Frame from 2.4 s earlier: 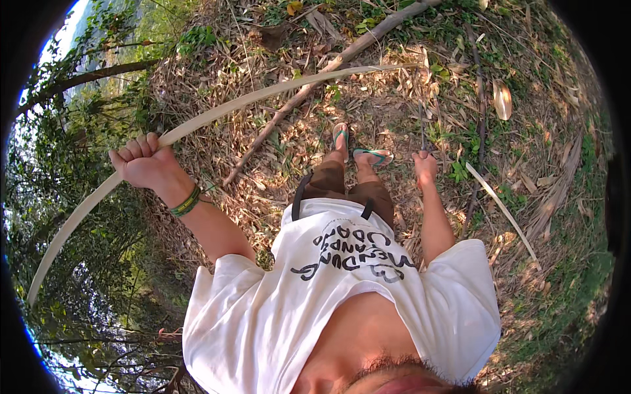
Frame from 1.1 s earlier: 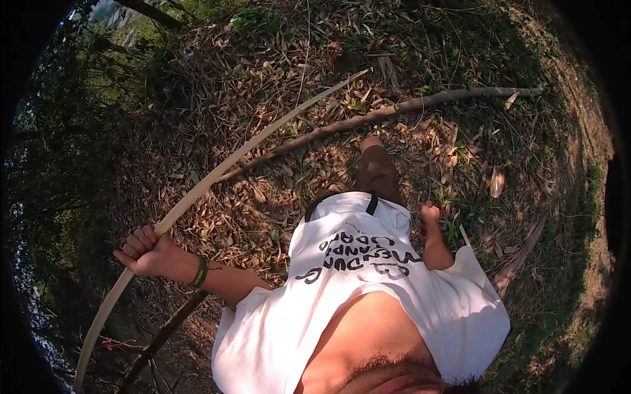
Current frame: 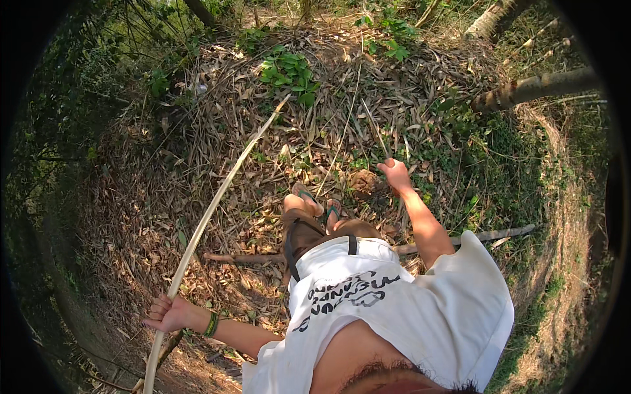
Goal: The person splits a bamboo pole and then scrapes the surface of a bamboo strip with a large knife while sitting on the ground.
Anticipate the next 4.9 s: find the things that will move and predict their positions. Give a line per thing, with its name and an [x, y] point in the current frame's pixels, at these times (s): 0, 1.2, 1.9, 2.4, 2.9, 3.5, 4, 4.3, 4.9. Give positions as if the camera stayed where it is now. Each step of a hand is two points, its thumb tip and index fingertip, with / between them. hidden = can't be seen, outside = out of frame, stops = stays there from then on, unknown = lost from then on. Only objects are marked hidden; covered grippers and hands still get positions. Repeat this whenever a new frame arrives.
long pale bamboo strip: [179, 276] [238, 148] [208, 175] [227, 173] [261, 172] [255, 166] [257, 163] [266, 181] [309, 177]
large knife with wooden handle: [377, 133] [357, 81] [388, 82] [339, 80] [314, 110] [311, 105] [304, 106] [305, 103] [302, 168]
left hand: [142, 321]/[164, 322] [184, 204]/[214, 201] [194, 351]/[224, 338] [218, 200]/[235, 190] [253, 184]/[254, 175] [248, 179]/[260, 173] [251, 179]/[263, 175] [260, 206]/[274, 201] [307, 207]/[318, 199]
right hand: [379, 166]/[388, 172] [376, 98]/[383, 101] [394, 91]/[398, 92] [352, 94]/[359, 92] [319, 118]/[326, 118] [308, 108]/[315, 109] [305, 109]/[311, 110] [311, 114]/[316, 113] [327, 166]/[330, 158]

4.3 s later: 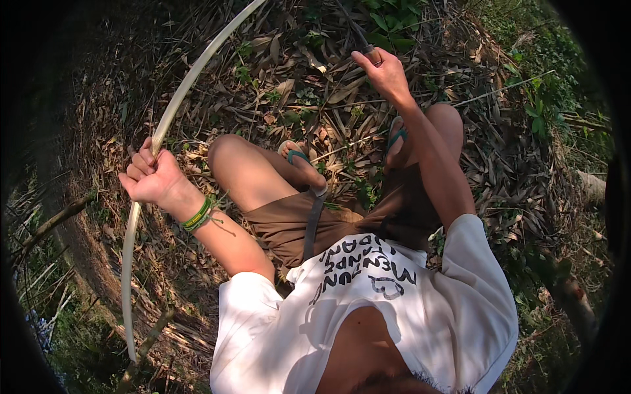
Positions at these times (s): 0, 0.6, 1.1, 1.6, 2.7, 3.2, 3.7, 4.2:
long pale bamboo strip: [160, 136] [175, 226] [195, 208] [233, 199] [366, 102] [360, 122] [369, 140] [381, 126]
large knife with wooden handle: [356, 32] [217, 161] [264, 101] [304, 50] [370, 27] [359, 127] [371, 119] [423, 46]
left hand: [120, 182]/[142, 189] [125, 298]/[165, 291] [134, 292]/[167, 295] [174, 287]/[197, 296] [347, 155]/[351, 155] [358, 141]/[365, 148] [362, 165]/[365, 174] [351, 183]/[351, 196]
right hand: [350, 57]/[364, 66] [274, 196]/[301, 179] [311, 115]/[335, 118] [311, 94]/[324, 106] [404, 100]/[424, 92] [387, 146]/[409, 140] [403, 117]/[421, 119] [438, 72]/[456, 82]

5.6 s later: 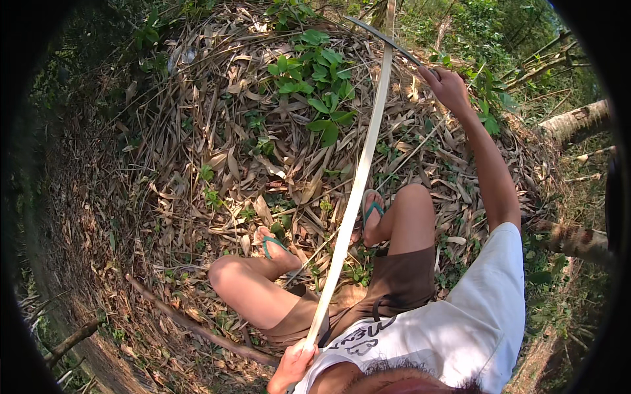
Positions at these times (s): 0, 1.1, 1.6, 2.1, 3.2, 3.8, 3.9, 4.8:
long pale bamboo strip: [361, 182] [348, 265] [342, 241] [337, 230] [298, 215] [290, 228] [300, 226] [325, 220]
large knife with wooden handle: [392, 44] [347, 234] [346, 161] [362, 156] [315, 234] [302, 149] [318, 152] [420, 11]
left hand: [311, 344]/[315, 348] [352, 287]/[358, 267] [341, 293]/[347, 282] [337, 301]/[337, 285] [317, 304]/[317, 287] [314, 317]/[314, 303] [318, 329]/[317, 317] [314, 364]/[313, 355]
right hand: [418, 70]/[433, 84] [381, 244]/[416, 210] [389, 199]/[416, 176] [404, 183]/[431, 164] [345, 208]/[373, 176] [349, 171]/[379, 151] [352, 198]/[377, 166] [420, 35]/[437, 61]

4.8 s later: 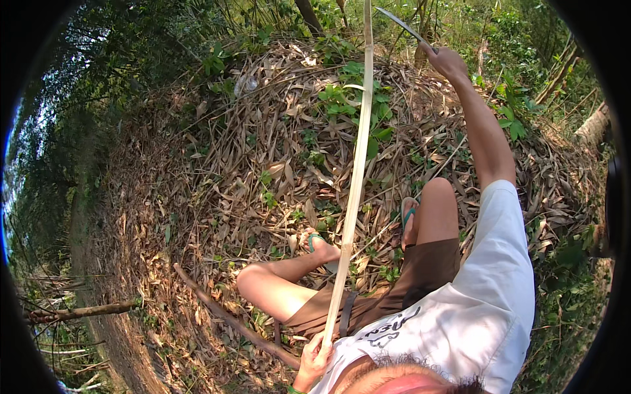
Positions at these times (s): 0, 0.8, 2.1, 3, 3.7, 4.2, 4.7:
long pale bamboo strip: [354, 202] [361, 180] [371, 167] [352, 166] [356, 178] [342, 173] [341, 181]
large knife with wooden handle: [408, 30] [378, 58] [398, 44] [366, 85] [355, 57] [346, 66] [340, 127]
left hand: [330, 342]/[331, 334] [347, 238]/[354, 221] [352, 265]/[356, 269] [338, 282]/[342, 283] [340, 286]/[342, 289] [343, 222]/[348, 205] [347, 212]/[355, 202]
right hand: [412, 48]/[433, 67] [364, 108]/[375, 112] [415, 77]/[439, 82] [402, 105]/[424, 103] [363, 114]/[376, 117] [347, 117]/[358, 116] [366, 145]/[389, 134]

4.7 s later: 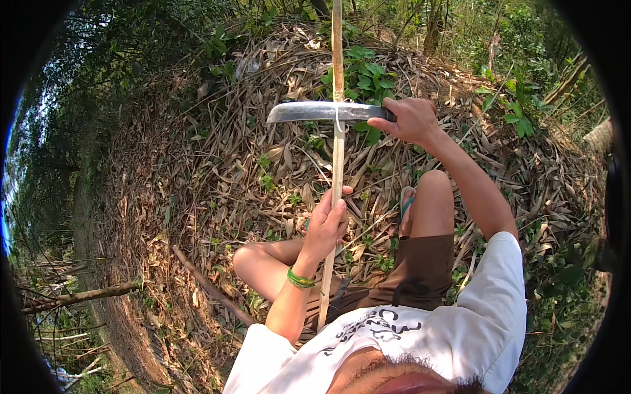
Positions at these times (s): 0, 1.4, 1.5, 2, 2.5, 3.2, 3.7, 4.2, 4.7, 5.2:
long pale bamboo strip: [338, 167] [334, 173] [353, 173] [337, 184] [332, 187] [320, 180] [327, 180] [324, 188] [320, 189] [328, 189]
large knife with wooden handle: [340, 111] [334, 128] [367, 41] [333, 173] [333, 126] [321, 142] [325, 141] [327, 136] [327, 179] [333, 108]
left hand: [342, 199]/[351, 190] [340, 214]/[351, 204] [347, 235]/[357, 224] [340, 221]/[352, 213] [337, 239]/[348, 231] [328, 237]/[339, 228] [331, 229]/[341, 221] [329, 231]/[338, 222] [331, 230]/[339, 221] [337, 240]/[344, 231]
right hand: [366, 131]/[392, 121] [366, 132]/[393, 124] [386, 91]/[409, 98] [361, 173]/[391, 152] [367, 128]/[395, 123] [357, 141]/[386, 127] [355, 149]/[383, 132] [356, 157]/[382, 142] [353, 158]/[381, 144] [364, 115]/[390, 105]

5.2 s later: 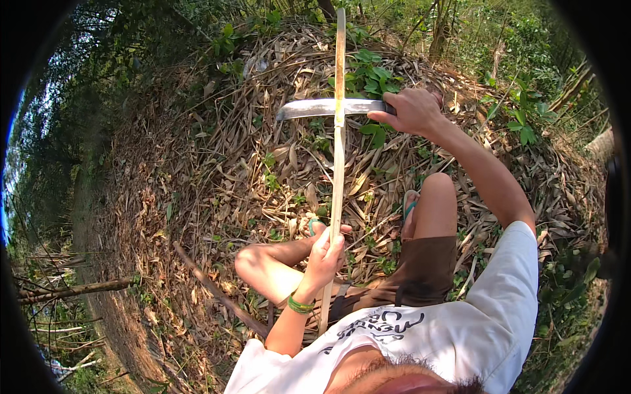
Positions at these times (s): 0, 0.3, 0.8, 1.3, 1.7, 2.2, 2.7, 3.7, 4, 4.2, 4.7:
long pale bamboo strip: [338, 187] [344, 193] [337, 190] [330, 204] [328, 211] [343, 208] [346, 230] [336, 181] [311, 185] [291, 180] [291, 193]
large knife with wooden handle: [345, 106] [361, 107] [345, 86] [338, 131] [347, 75] [356, 68] [432, 34] [377, 57] [370, 53] [398, 40] [493, 156]
thin curved bamboo shaving: hidden hidden hidden hidden [336, 113] [404, 61] [391, 148] [464, 246] [465, 236] [483, 225] hidden
left hand: [345, 237]/[352, 229] [346, 247]/[353, 240] [343, 247]/[350, 243] [336, 262]/[343, 258] [330, 275]/[336, 271] [332, 277]/[341, 279] [330, 298]/[335, 303] [331, 235]/[333, 235] [312, 232]/[316, 227] [294, 230]/[303, 226] [279, 227]/[300, 235]
right hand: [376, 115]/[401, 106] [389, 108]/[410, 92] [373, 103]/[399, 99] [369, 110]/[394, 103] [366, 99]/[392, 99] [375, 83]/[399, 102] [428, 51]/[447, 67] [337, 105]/[345, 109] [349, 88]/[351, 95] [386, 77]/[390, 83] [505, 183]/[507, 183]

